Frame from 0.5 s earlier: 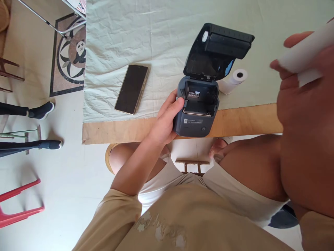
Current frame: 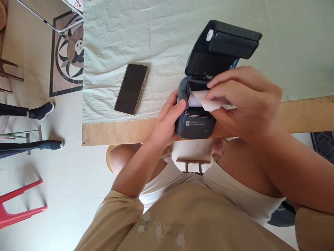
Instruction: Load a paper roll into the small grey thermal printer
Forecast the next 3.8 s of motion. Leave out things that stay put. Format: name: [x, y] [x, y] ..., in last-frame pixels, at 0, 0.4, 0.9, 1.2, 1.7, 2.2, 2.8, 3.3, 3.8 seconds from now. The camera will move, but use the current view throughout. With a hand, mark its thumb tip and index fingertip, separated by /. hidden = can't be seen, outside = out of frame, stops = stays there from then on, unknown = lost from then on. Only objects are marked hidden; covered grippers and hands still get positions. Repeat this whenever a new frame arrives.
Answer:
small grey thermal printer: [198, 107] [197, 106] [199, 104] [196, 103] [200, 107] [199, 106] [200, 108] [205, 110] [200, 107]
thin white paper roll with wide core: [205, 100] [196, 109] [200, 115] [199, 126] [197, 138] [201, 134] [201, 113] [208, 111] [327, 49]
left hand: [187, 94]/[192, 91] [193, 109]/[188, 89] [198, 118]/[185, 83] [201, 122]/[181, 80] [200, 103]/[190, 94] [172, 86]/[191, 93] [183, 90]/[194, 92] [193, 104]/[201, 90] [186, 92]/[193, 91]
right hand: [211, 97]/[208, 101] [193, 132]/[198, 129] [221, 90]/[215, 88] [205, 109]/[206, 105] [205, 120]/[202, 80] [210, 113]/[208, 76] [252, 87]/[254, 90] [211, 118]/[205, 97] [289, 53]/[305, 34]

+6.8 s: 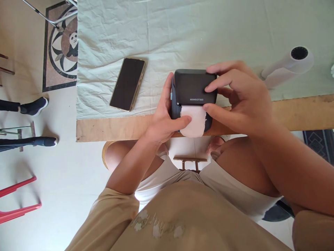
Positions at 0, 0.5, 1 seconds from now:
thick white paper roll with narrow core: [193, 119] [194, 128] [198, 127]
left hand: [187, 118]/[173, 74] [179, 111]/[182, 78] [171, 91]/[186, 79]
right hand: [204, 105]/[203, 96] [201, 116]/[196, 76] [214, 102]/[204, 75]

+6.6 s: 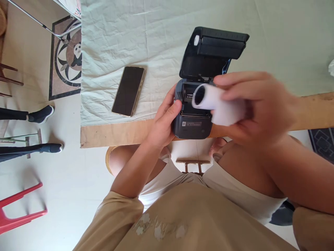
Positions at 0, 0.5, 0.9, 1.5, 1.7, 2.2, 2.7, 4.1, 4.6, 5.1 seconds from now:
thin white paper roll with wide core: [242, 84] [200, 102] [195, 113] [196, 115] [195, 129] [194, 135] [196, 133] [201, 109] [331, 42] [284, 68]
left hand: [178, 97]/[188, 87] [179, 99]/[189, 86] [184, 114]/[187, 85] [191, 128]/[181, 84] [187, 132]/[181, 84] [187, 117]/[190, 97] [185, 103]/[191, 95] [184, 105]/[195, 95] [176, 96]/[189, 98] [179, 100]/[190, 97]

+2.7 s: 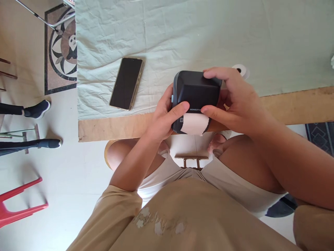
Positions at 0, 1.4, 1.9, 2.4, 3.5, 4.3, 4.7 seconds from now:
thin white paper roll with wide core: [195, 123] [201, 100] outside [289, 55] stops
thick white paper roll with narrow core: [240, 72] [240, 72] [240, 72] [240, 72] [212, 91] [196, 106] [199, 109]
left hand: [184, 94]/[190, 86] [183, 96]/[195, 87] [175, 87]/[188, 89] [178, 91]/[190, 88] [178, 86]/[188, 88] [189, 110]/[185, 78] [194, 118]/[182, 73]
right hand: [198, 109]/[196, 79] [200, 105]/[191, 90] [298, 35]/[305, 28] [253, 73]/[269, 36] [207, 97]/[200, 84] [201, 128]/[203, 121] [231, 76]/[223, 58]

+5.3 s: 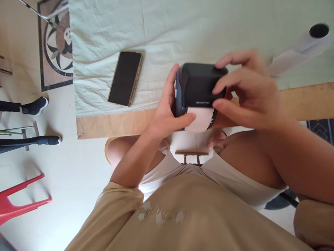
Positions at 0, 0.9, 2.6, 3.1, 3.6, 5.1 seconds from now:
thick white paper roll with narrow core: [199, 118] [198, 116] hidden [260, 61] [248, 62] [248, 62]
left hand: [193, 118]/[183, 64] [167, 72]/[187, 80] [182, 83]/[194, 74] [183, 79]/[194, 75] [180, 78]/[193, 76] [184, 78]/[193, 75]
right hand: [207, 102]/[207, 90] [213, 99]/[216, 52] unknown

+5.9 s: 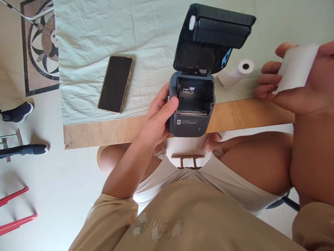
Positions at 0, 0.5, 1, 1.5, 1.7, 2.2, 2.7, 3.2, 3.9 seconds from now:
thin white paper roll with wide core: [296, 68] [264, 80] [249, 107] [226, 111] [226, 113] [239, 101] [246, 98] [211, 91] [190, 111]
left hand: [174, 92]/[185, 87] [178, 90]/[185, 87] [178, 86]/[186, 86] [175, 90]/[185, 86] [176, 90]/[185, 87] [175, 90]/[183, 87] [177, 92]/[186, 86] [176, 89]/[184, 87] [183, 118]/[179, 78]
right hand: [290, 56]/[282, 57] [231, 90]/[249, 80] [239, 117]/[229, 100] [225, 107]/[212, 101] [225, 105]/[211, 105] [240, 99]/[230, 84] [234, 101]/[224, 73] [210, 103]/[200, 84] [194, 134]/[200, 126]

